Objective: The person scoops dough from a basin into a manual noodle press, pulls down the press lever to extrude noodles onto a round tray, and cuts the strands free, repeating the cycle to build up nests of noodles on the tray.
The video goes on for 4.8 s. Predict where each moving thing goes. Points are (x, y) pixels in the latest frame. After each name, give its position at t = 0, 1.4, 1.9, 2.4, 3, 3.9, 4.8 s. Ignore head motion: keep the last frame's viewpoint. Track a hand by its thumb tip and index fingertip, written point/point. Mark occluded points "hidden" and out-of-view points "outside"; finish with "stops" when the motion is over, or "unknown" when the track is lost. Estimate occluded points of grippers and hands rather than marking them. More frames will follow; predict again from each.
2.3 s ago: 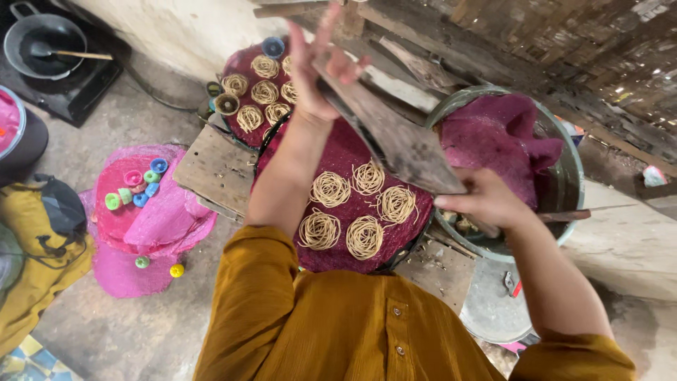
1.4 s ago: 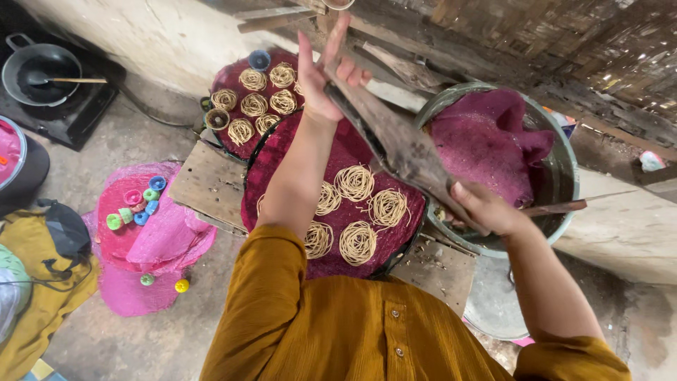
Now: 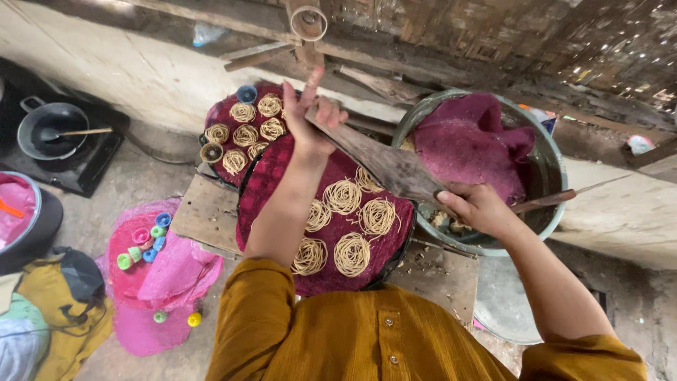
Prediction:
wooden press handle with plunger: (396, 169) (254, 232) (220, 273) (224, 271) (277, 232) (479, 175) (608, 203)
dark press handle with metal barrel: (372, 178) (295, 306) (261, 306) (260, 293) (306, 263) (465, 200) (457, 188)
left hand: (281, 82)/(320, 61) (281, 228)/(288, 210) (255, 277)/(263, 256) (259, 273)/(270, 252) (306, 244)/(321, 231) (464, 198)/(456, 186) (466, 201)/(481, 174)
right hand: (439, 195)/(437, 189) (409, 194)/(409, 196) (414, 259)/(410, 253) (409, 235)/(407, 230) (398, 266)/(393, 262) (512, 175)/(510, 152) (669, 214)/outside

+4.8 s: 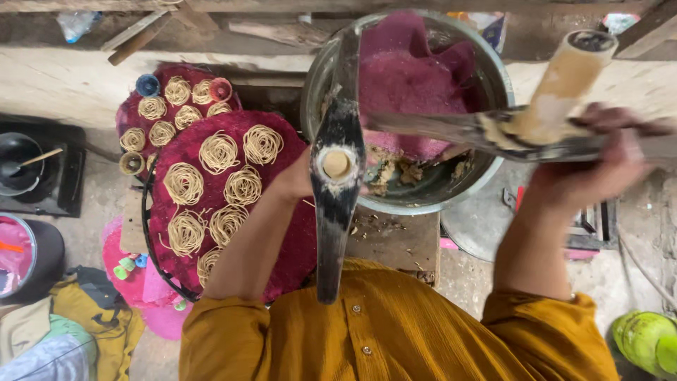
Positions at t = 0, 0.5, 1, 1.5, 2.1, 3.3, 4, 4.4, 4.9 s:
wooden press handle with plunger: (529, 132) (370, 152) (307, 162) (338, 185) (338, 206) (341, 207) (335, 209) (379, 191) (354, 210)
dark press handle with metal barrel: (336, 164) (234, 165) (128, 220) (210, 198) (264, 203) (288, 190) (275, 194) (345, 158) (373, 162)
long wooden-handled spatula: (455, 153) (465, 158) (438, 159) (433, 167) (432, 175) (442, 164) (430, 182) (496, 149) (476, 100)
lump of tan dough: hidden hidden hidden hidden hidden hidden (378, 185) (431, 148) (388, 149)
left hand: (349, 177)/(363, 139) (293, 179)/(276, 144) (218, 224)/(192, 171) (266, 209)/(256, 165) (287, 220)/(292, 178) (316, 215)/(310, 173) (306, 216)/(302, 182) (360, 179)/(356, 157) (374, 166)/(371, 149)
right hand: (595, 135)/(617, 113) (464, 159)/(467, 154) (437, 161)/(442, 160) (427, 171)/(428, 169) (429, 182)/(428, 180) (450, 170)/(447, 170) (437, 183)/(432, 180) (528, 155)/(505, 146) (484, 112)/(466, 85)

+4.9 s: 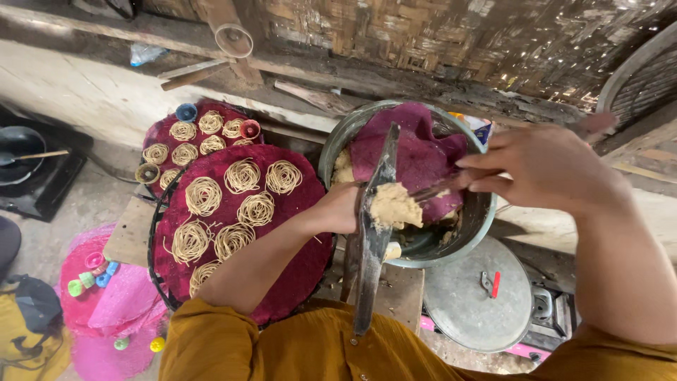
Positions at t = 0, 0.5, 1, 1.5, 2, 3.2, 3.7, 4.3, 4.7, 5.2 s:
wooden press handle with plunger: (352, 257) (352, 245) (361, 249) (353, 243) (371, 235) (357, 248) (357, 240) (371, 242) (373, 242) (353, 239)
dark press handle with metal barrel: (377, 217) (359, 198) (373, 197) (367, 197) (353, 192) (373, 196) (363, 186) (366, 188) (380, 187) (297, 157)
long wooden-handled spatula: (476, 175) (476, 165) (451, 178) (465, 167) (482, 166) (461, 174) (480, 170) (426, 219) (443, 213) (427, 226)
lump of tan dough: (395, 205) (366, 184) (372, 179) (373, 186) (360, 175) (375, 181) (362, 167) (368, 173) (384, 174) (297, 153)
left hand: (377, 220)/(376, 206) (366, 198)/(364, 186) (370, 201)/(366, 189) (369, 197)/(363, 194) (357, 184)/(356, 174) (373, 197)/(368, 187) (367, 184)/(367, 171) (368, 184)/(364, 174) (373, 192)/(366, 187) (322, 180)/(325, 160)
right hand: (477, 190)/(464, 168) (467, 175)/(467, 163) (413, 194)/(402, 180) (450, 174)/(458, 171) (469, 178)/(477, 170) (430, 189)/(442, 181) (467, 168)/(480, 154) (421, 216)/(432, 212) (425, 209)/(436, 204) (423, 225)/(426, 212)

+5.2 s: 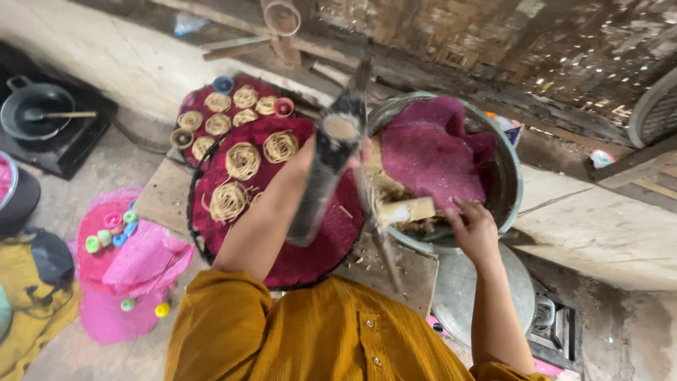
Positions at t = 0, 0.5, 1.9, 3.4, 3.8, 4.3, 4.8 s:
wooden press handle with plunger: (383, 217) (388, 207) (344, 215) (344, 240) (348, 226) (352, 202) (354, 196)
dark press handle with metal barrel: (338, 132) (258, 190) (306, 233) (301, 227) (307, 211) (322, 204) (314, 187)
long wooden-handled spatula: (450, 217) (476, 207) stops
lump of tan dough: (340, 128) (258, 189) hidden hidden hidden hidden hidden
left hand: (360, 157)/(365, 138) (274, 216)/(286, 154) (234, 159)/(260, 115) (232, 151)/(254, 171) (232, 121)/(275, 126) (243, 106)/(279, 104) (232, 101)/(264, 103)
right hand: (446, 215)/(450, 204) (392, 230)/(374, 184) (399, 256)/(360, 246) (388, 293)/(382, 261) (390, 271)/(383, 246) (385, 232)/(388, 236) (390, 238)/(394, 221)

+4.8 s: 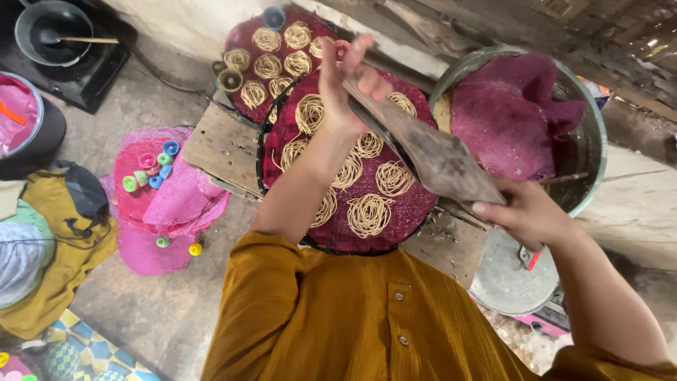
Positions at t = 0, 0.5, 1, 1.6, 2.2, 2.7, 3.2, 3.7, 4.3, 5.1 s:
wooden press handle with plunger: (444, 164) (438, 177) (455, 139) (452, 128) (445, 110) (453, 143) (456, 136) (535, 121) (486, 154) hidden
dark press handle with metal barrel: (398, 150) (399, 163) (417, 127) (419, 130) (412, 102) (422, 136) (430, 137) (513, 132) (474, 172) hidden
left hand: (317, 41)/(360, 47) (327, 59)/(373, 59) (335, 6)/outside (351, 10)/(396, 4) outside (373, 40)/(424, 37) (433, 114)/(426, 132) (418, 120)/(413, 79) (159, 212)/(163, 207) (190, 187)/(185, 193)
right hand: (472, 211)/(470, 192) (463, 218)/(465, 204) (495, 183)/(476, 180) (488, 155)/(482, 174) (490, 151)/(493, 151) (487, 181)/(487, 187) (488, 176)/(485, 182) (531, 172)/(519, 173) (482, 181)/(506, 170) unknown

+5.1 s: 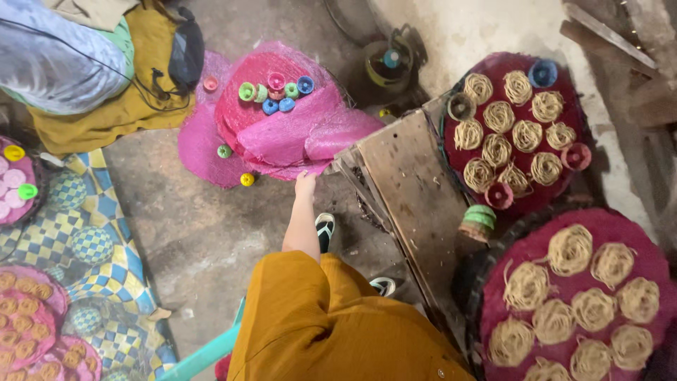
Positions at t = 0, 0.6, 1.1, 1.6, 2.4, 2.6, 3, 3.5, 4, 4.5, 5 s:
round pink mesh sheet: hidden (290, 138) (365, 70) (619, 215) (575, 275) (539, 296) (510, 294) (519, 281) (526, 312) stops
round pink speckled mesh sheet: hidden (292, 132) (366, 59) (623, 201) (595, 282) (583, 290) (652, 344) outside outside outside outside
left hand: (319, 160)/(304, 156) (337, 142)/(296, 130) (381, 90)/(384, 66) (553, 325)/(610, 350) (518, 345)/(505, 327) (528, 326)/(510, 313) (646, 341)/(623, 341) unknown

